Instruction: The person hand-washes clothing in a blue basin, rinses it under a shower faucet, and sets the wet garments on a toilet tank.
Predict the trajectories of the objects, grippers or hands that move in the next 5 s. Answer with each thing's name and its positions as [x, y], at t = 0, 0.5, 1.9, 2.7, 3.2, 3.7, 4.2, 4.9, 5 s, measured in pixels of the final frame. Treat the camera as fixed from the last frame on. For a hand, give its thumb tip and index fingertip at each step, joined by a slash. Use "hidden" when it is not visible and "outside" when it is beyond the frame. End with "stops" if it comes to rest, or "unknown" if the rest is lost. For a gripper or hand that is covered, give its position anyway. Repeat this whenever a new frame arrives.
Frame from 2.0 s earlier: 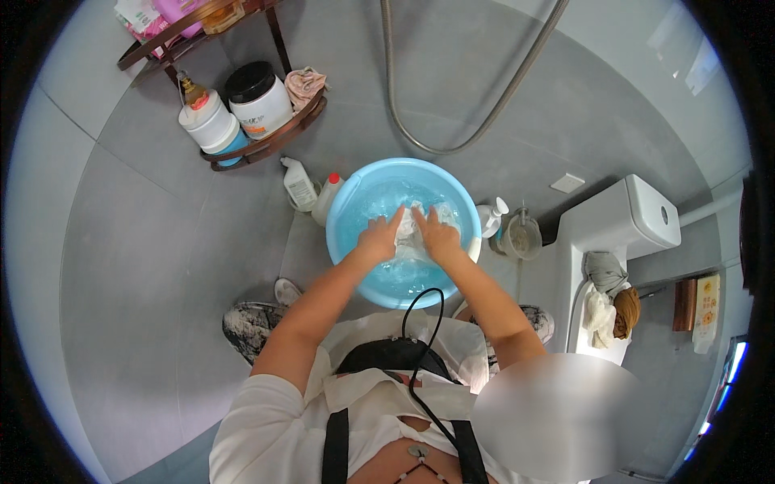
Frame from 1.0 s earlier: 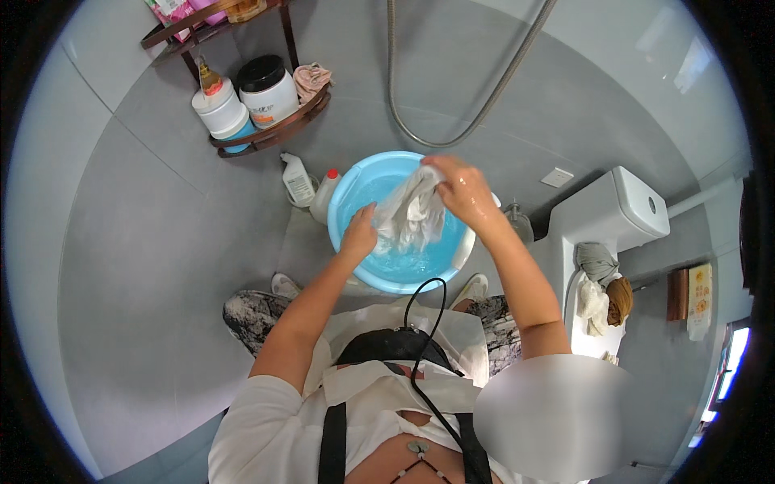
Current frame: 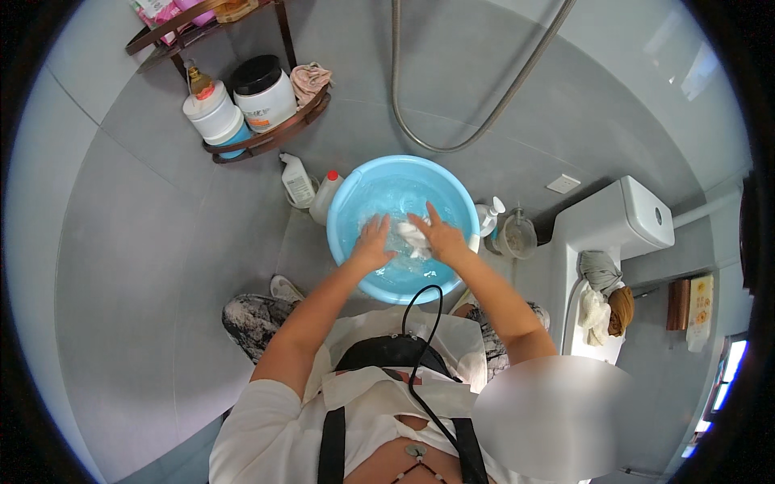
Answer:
white garment: [406, 238] [395, 237] [403, 230] [392, 236] [411, 205] [413, 195] [408, 200] [412, 214] [415, 212]
left hand: [393, 254]/[385, 215] [392, 254]/[396, 220] [368, 235]/[372, 221] [384, 253]/[397, 225] [403, 244]/[386, 193] [380, 180]/[373, 172] [391, 184]/[404, 175] [400, 208]/[388, 190] [405, 216]/[389, 193]
right hand: [432, 245]/[411, 215] [415, 256]/[410, 236] [426, 222]/[415, 199] [417, 251]/[415, 235] [429, 187]/[421, 166] [461, 205]/[449, 194] [445, 200]/[414, 197] [449, 201]/[421, 198] [451, 196]/[427, 192]

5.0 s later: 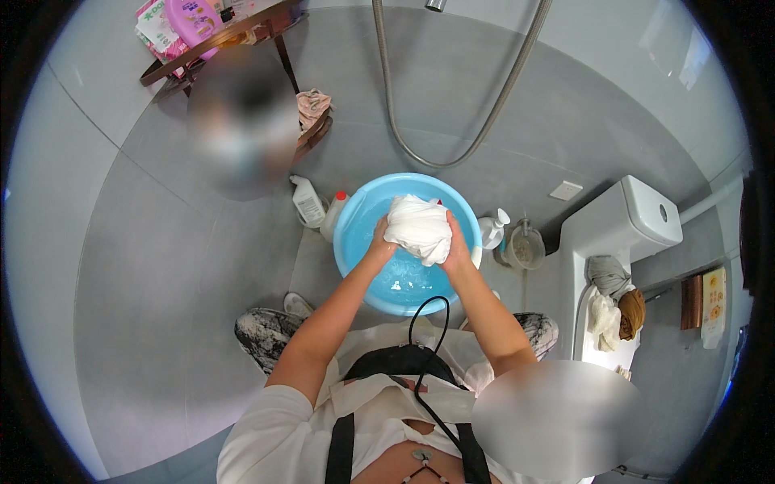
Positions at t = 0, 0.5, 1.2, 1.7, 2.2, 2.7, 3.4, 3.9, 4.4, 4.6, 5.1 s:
white garment: [419, 227] [417, 230] [423, 232] [417, 222] [419, 236] [408, 233] [414, 217] [417, 217] [435, 233] [443, 234] [445, 246]
left hand: [409, 232]/[394, 210] [389, 198]/[411, 202] [408, 206]/[403, 200] [404, 203]/[399, 193] [414, 209]/[412, 203] [390, 196]/[391, 195] [385, 196]/[393, 196] [393, 196]/[394, 194] [421, 229]/[424, 224] [436, 237]/[439, 236] [448, 279]/[451, 274]
right hand: [452, 210]/[430, 208] [416, 224]/[423, 201] [443, 209]/[422, 208] [440, 205]/[429, 206] [420, 217]/[405, 220] [429, 213]/[408, 218] [416, 233]/[436, 203] [443, 212]/[438, 200] [444, 206]/[428, 210] [443, 199]/[429, 208] [427, 221]/[428, 232]

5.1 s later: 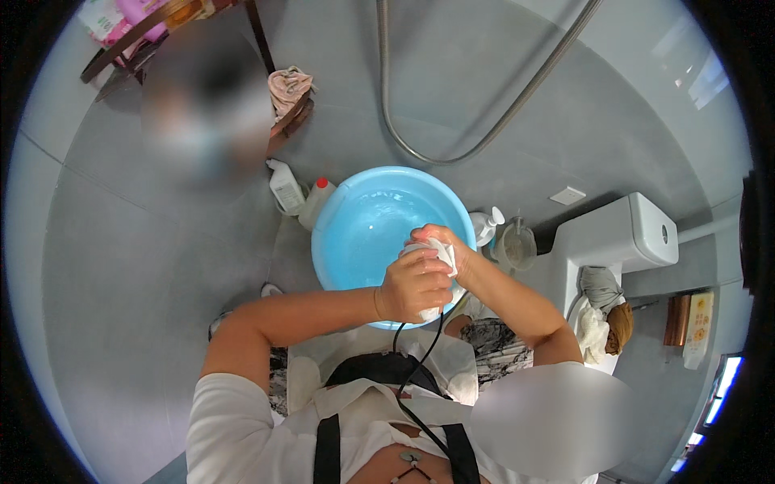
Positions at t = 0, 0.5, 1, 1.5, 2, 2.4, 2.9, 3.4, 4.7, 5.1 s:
white garment: [438, 260] [424, 254] [420, 258] [400, 240] [419, 230] [520, 236] [534, 258] [538, 254] [554, 239] [569, 225]
cream towel: [591, 332] [591, 332] [591, 332] [591, 332] [591, 332] [591, 332] [579, 328] [582, 355] [687, 232] [656, 218]
left hand: [440, 300]/[444, 297] [431, 301]/[433, 298] [424, 295]/[427, 293] [364, 234]/[383, 221] [381, 226]/[399, 214] [501, 218]/[509, 218] [522, 238]/[528, 240] [523, 235]/[531, 237] [537, 220]/[548, 221] [553, 209]/[563, 210]
right hand: [418, 227]/[419, 239] [405, 228]/[416, 241] [411, 226]/[414, 237] [439, 202]/[422, 206] [494, 231]/[488, 223] [587, 296]/[592, 294] [578, 337]/[591, 335] [591, 360]/[601, 356] [695, 248]/[706, 244] [634, 215]/[647, 209]

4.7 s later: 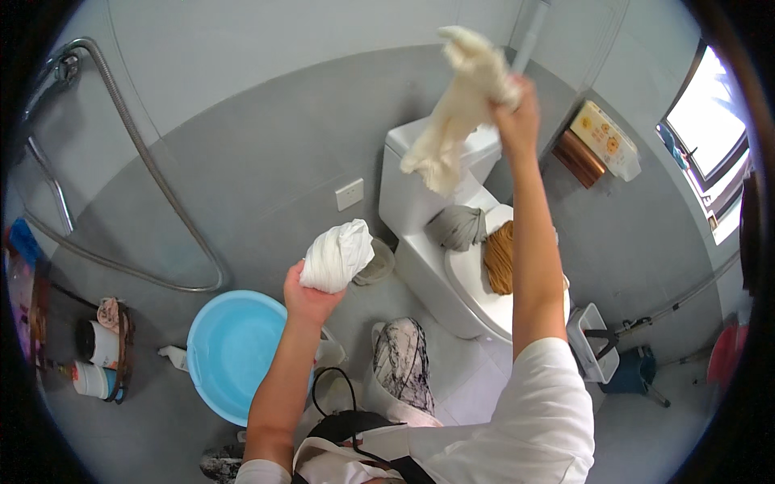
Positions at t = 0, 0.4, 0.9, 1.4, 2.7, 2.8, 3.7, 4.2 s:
white garment: [337, 257] [337, 235] [343, 223] [343, 234] [343, 281] [345, 282] [395, 213] [433, 135]
cream towel: [460, 106] [433, 127] [460, 113] [470, 116] [521, 310] [528, 309] stops
left hand: [303, 262]/[320, 248] [303, 242]/[322, 228] [312, 233]/[329, 222] [310, 242]/[327, 230] [302, 284]/[323, 268] [305, 283]/[325, 267] [353, 179]/[375, 182] [349, 160]/[366, 162]
right hand: [493, 106]/[504, 86] [411, 149]/[421, 128] [470, 120]/[468, 108] [474, 125]/[469, 115] [511, 291]/[525, 275] [503, 288]/[513, 270] [422, 228]/[429, 192] [445, 153]/[471, 139]

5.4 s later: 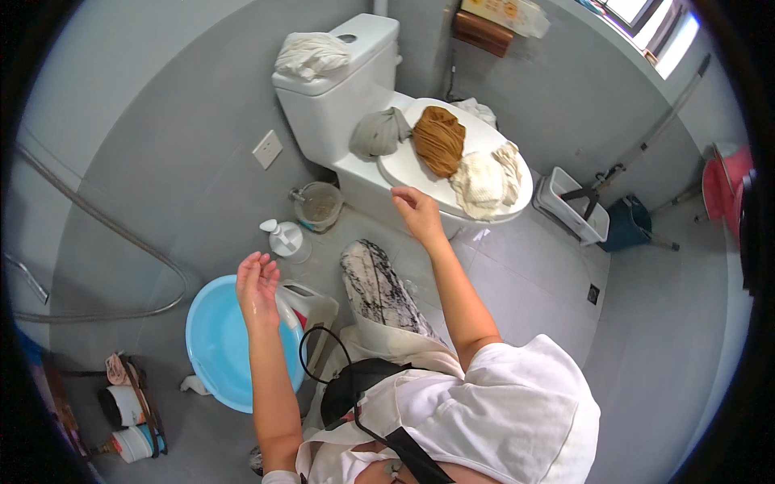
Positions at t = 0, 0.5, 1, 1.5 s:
small twisted off-white garment: [509, 171] [509, 171] [509, 171] [517, 134]
left hand: [254, 264]/[256, 255] [340, 238]/[344, 233] [430, 225]/[435, 222] [359, 225]/[366, 221]
right hand: [398, 199]/[396, 191] [493, 201]/[493, 194] [506, 196]/[522, 192] [518, 149]/[526, 141]

